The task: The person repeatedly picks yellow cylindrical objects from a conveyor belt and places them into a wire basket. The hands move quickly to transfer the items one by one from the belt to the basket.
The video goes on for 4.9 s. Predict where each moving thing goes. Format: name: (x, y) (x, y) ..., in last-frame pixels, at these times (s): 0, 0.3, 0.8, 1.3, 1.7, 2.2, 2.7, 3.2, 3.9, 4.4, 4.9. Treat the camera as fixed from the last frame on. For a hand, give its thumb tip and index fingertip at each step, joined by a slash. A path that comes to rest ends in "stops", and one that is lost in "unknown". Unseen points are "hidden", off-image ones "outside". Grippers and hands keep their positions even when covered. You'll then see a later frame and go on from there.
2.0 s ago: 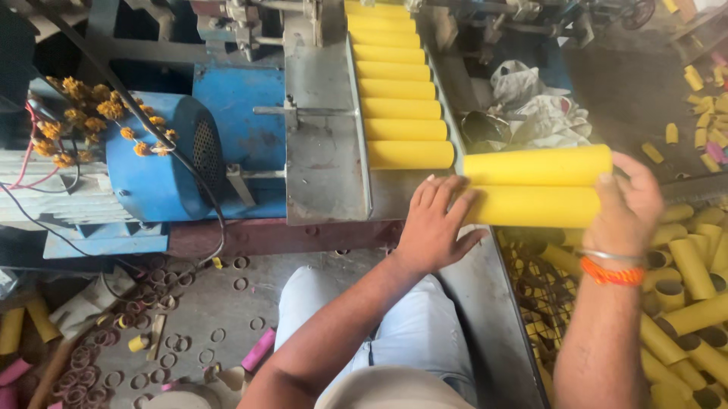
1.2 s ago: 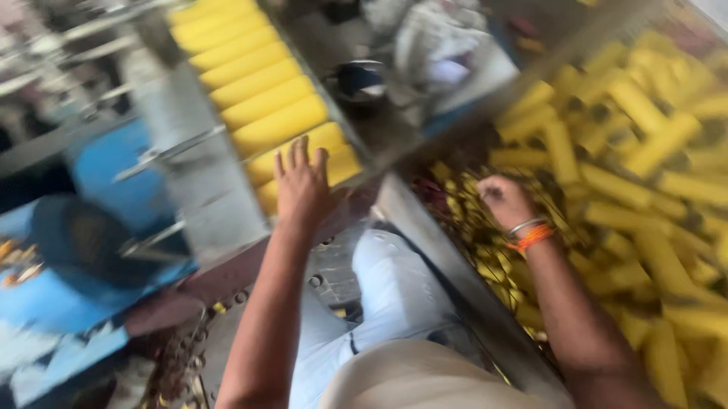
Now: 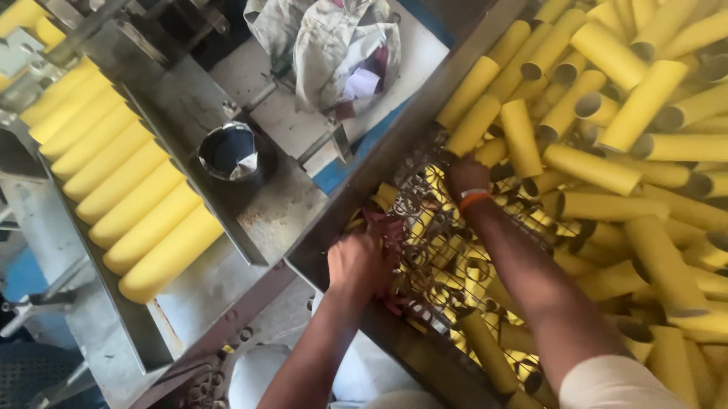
yellow cardboard tube: hidden (460, 213) (289, 276) (182, 296) (187, 259) (126, 240) stops
yellow cardboard tube: hidden (454, 246) (303, 353) (192, 380) (198, 299) (168, 289) (137, 278) stops
left hand: (393, 250)/(377, 224) (407, 242)/(383, 212) (321, 371)/(265, 332) (242, 384)/(168, 345) (232, 302)/(181, 263) (356, 322)/(330, 292) (408, 337)/(401, 303) (412, 340)/(407, 306) (419, 337)/(411, 298) (411, 354)/(399, 315) (410, 342)/(398, 309)
right hand: (452, 171)/(460, 168) (490, 240)/(479, 217) (397, 235)/(393, 214) (283, 256)/(274, 234) (250, 230)/(230, 225) (457, 330)/(453, 310) (591, 278)/(596, 269) (537, 252)/(527, 241) (539, 283)/(537, 277) (533, 267)/(533, 258) (520, 281)/(520, 277)

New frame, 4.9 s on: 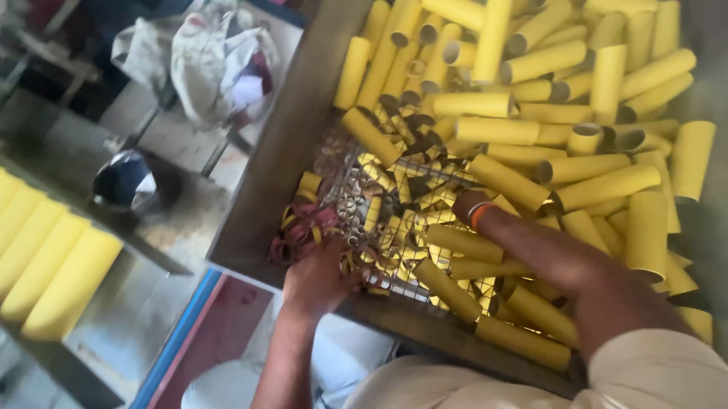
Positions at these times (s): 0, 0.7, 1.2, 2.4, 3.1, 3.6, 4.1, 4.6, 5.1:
yellow cardboard tube: hidden (139, 236) (113, 286) (2, 281) (2, 281) (2, 281) (2, 281) hidden hidden
yellow cardboard tube: hidden (182, 282) (143, 301) (32, 299) (32, 299) (32, 299) (32, 299) hidden hidden
yellow cardboard tube: hidden hidden hidden hidden (348, 150) (82, 283) (99, 290) outside outside
yellow cardboard tube: hidden hidden hidden hidden (355, 179) (134, 308) (136, 301) (30, 292) (30, 292)
left hand: (362, 274)/(346, 252) (241, 312)/(123, 284) (182, 313)/(103, 279) (308, 263)/(284, 247) (314, 255)/(293, 242) (195, 303)/(54, 287) (165, 319)/(75, 289) (322, 276)/(304, 233) (326, 262)/(310, 239)
right hand: (463, 213)/(462, 211) (239, 166)/(214, 139) (228, 220)/(217, 207) (348, 214)/(347, 187) (385, 146)/(390, 127) (135, 235)/(103, 218) (321, 205)/(314, 192) (389, 241)/(377, 220) (394, 261)/(381, 250)

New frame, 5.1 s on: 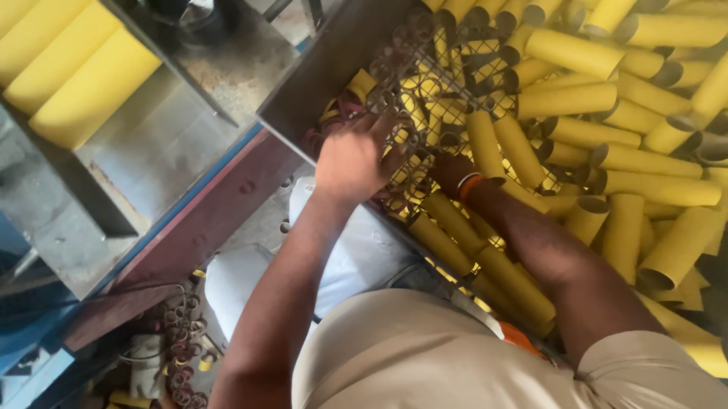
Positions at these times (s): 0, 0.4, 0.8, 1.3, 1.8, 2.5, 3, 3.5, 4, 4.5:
yellow cardboard tube: hidden hidden (439, 173) (121, 101) (125, 124) (60, 92) (60, 92) (60, 92) (60, 92) hidden
yellow cardboard tube: hidden hidden (467, 190) (168, 137) (160, 146) (93, 120) (93, 120) (93, 120) (93, 120) hidden
yellow cardboard tube: hidden hidden hidden hidden hidden (526, 149) (507, 175) (224, 83) (149, 139) (57, 117)
yellow cardboard tube: hidden hidden hidden hidden hidden (476, 131) (464, 194) (246, 169) (179, 166) (88, 150)
left hand: (403, 148)/(393, 119) (407, 145)/(397, 118) (394, 172)/(379, 121) (236, 153)/(102, 77) (209, 148)/(116, 92) (373, 161)/(357, 124) (376, 161)/(355, 121) (296, 193)/(190, 128) (217, 177)/(150, 120) (347, 172)/(327, 96)
right hand: (440, 188)/(429, 174) (461, 203)/(433, 187) (473, 153)/(458, 150) (189, 47)/(173, 23) (427, 93)/(429, 83) (485, 145)/(496, 133) (514, 199)/(509, 186) (376, 28)/outside (278, 102)/(262, 97) (498, 169)/(497, 157)

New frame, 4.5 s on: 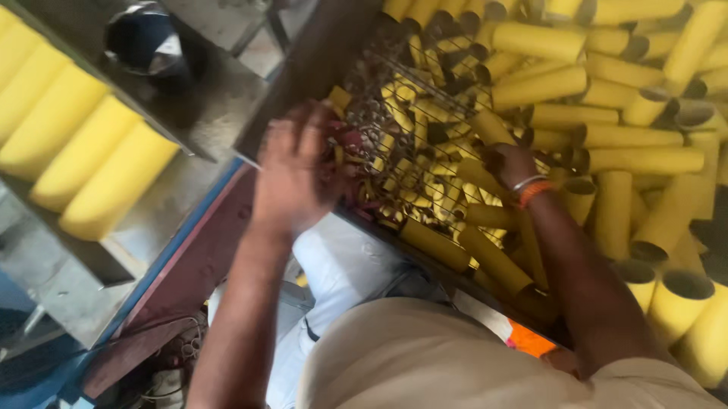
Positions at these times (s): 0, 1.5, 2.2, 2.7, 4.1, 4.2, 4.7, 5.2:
yellow cardboard tube: (494, 132) (194, 107) (81, 132) (81, 132) (81, 132) (81, 132) hidden hidden
yellow cardboard tube: (482, 178) (218, 167) (103, 177) (103, 177) (103, 177) (103, 177) hidden hidden
yellow cardboard tube: hidden hidden hidden hidden (145, 162) (148, 169) (87, 160) (87, 160)
yellow cardboard tube: hidden hidden hidden hidden (182, 195) (181, 192) (116, 188) (116, 188)
left hand: (346, 174)/(323, 104) (279, 181)/(159, 100) (235, 171)/(168, 118) (364, 174)/(353, 138) (232, 186)/(106, 128) (222, 199)/(118, 140) (283, 172)/(209, 111) (359, 176)/(339, 135)
right hand: (486, 163)/(484, 152) (251, 74)/(233, 43) (457, 139)/(457, 127) (459, 227)/(451, 222) (175, 129)/(152, 110) (175, 142)/(160, 134) (461, 136)/(460, 125) (426, 156)/(419, 149)

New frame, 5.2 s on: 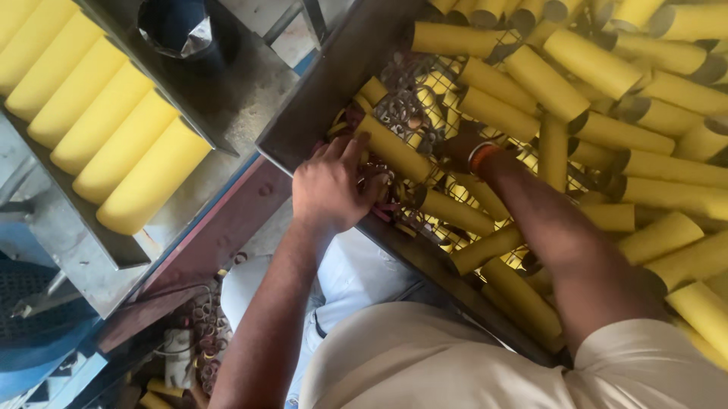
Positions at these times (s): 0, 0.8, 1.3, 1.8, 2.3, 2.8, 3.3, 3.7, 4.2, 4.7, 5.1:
yellow cardboard tube: hidden (441, 149) (259, 133) (166, 171) (102, 147) stops
yellow cardboard tube: hidden (467, 179) (290, 194) (197, 204) (125, 175) stops
yellow cardboard tube: hidden hidden hidden hidden hidden hidden hidden (546, 96) (325, 59) (126, 183) (157, 172)
yellow cardboard tube: hidden hidden hidden hidden hidden hidden hidden (499, 133) (361, 138) (155, 220) (186, 199)
left hand: (380, 179)/(363, 135) (383, 201)/(364, 158) (296, 278)/(286, 268) (223, 216)/(128, 172) (299, 238)/(294, 231) (339, 186)/(342, 188) (333, 180)/(332, 182) (322, 214)/(323, 214) (176, 306)/(143, 280) (165, 247)/(45, 198) (204, 224)/(128, 167)
right hand: (450, 155)/(443, 147) (481, 132)/(470, 114) (310, 136)/(292, 86) (182, 156)/(161, 145) (468, 136)/(466, 129) (450, 171)/(456, 125) (472, 148)/(473, 107) (548, 120)/(536, 110) (446, 69)/(442, 52) (205, 148)/(162, 138) (389, 126)/(386, 117)

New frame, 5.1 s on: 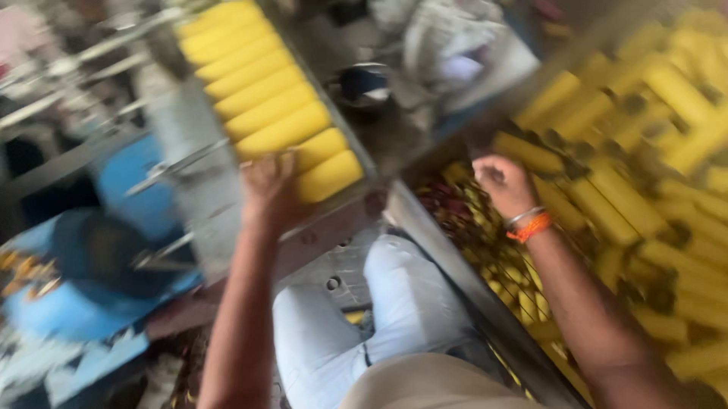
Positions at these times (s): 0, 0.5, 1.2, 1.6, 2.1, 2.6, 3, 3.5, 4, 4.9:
yellow cardboard tube: (300, 157) (270, 142) (270, 142) (270, 142) (270, 142) (270, 142) (270, 142) hidden hidden hidden
yellow cardboard tube: (318, 182) (300, 172) (300, 172) (300, 172) (300, 172) (300, 172) (300, 172) hidden hidden hidden
yellow cardboard tube: hidden (606, 201) (580, 184) (603, 184) (549, 195) (313, 153) (278, 165) (288, 134) stops
yellow cardboard tube: hidden (585, 212) (556, 202) (558, 186) (543, 223) (344, 180) (301, 170) (312, 156) stops
yellow cardboard tube: hidden hidden hidden hidden hidden hidden hidden hidden (504, 204) (482, 177)
left hand: (318, 206)/(288, 146) (479, 225)/(480, 188) (482, 217)/(478, 198) (477, 215)/(470, 210) (481, 232)/(473, 200) (371, 201)/(317, 130) (303, 202)/(267, 159) (303, 203)/(272, 148) (471, 203)/(462, 168) (467, 200)/(460, 187)
right hand: (476, 174)/(474, 167) (560, 229)/(572, 228) (587, 211)/(589, 207) (575, 198)/(576, 192) (558, 175)/(553, 175) (378, 124)/(370, 101) (393, 134)/(397, 115) (547, 214)/(548, 210) (521, 210)/(542, 212) (503, 170)/(517, 160)

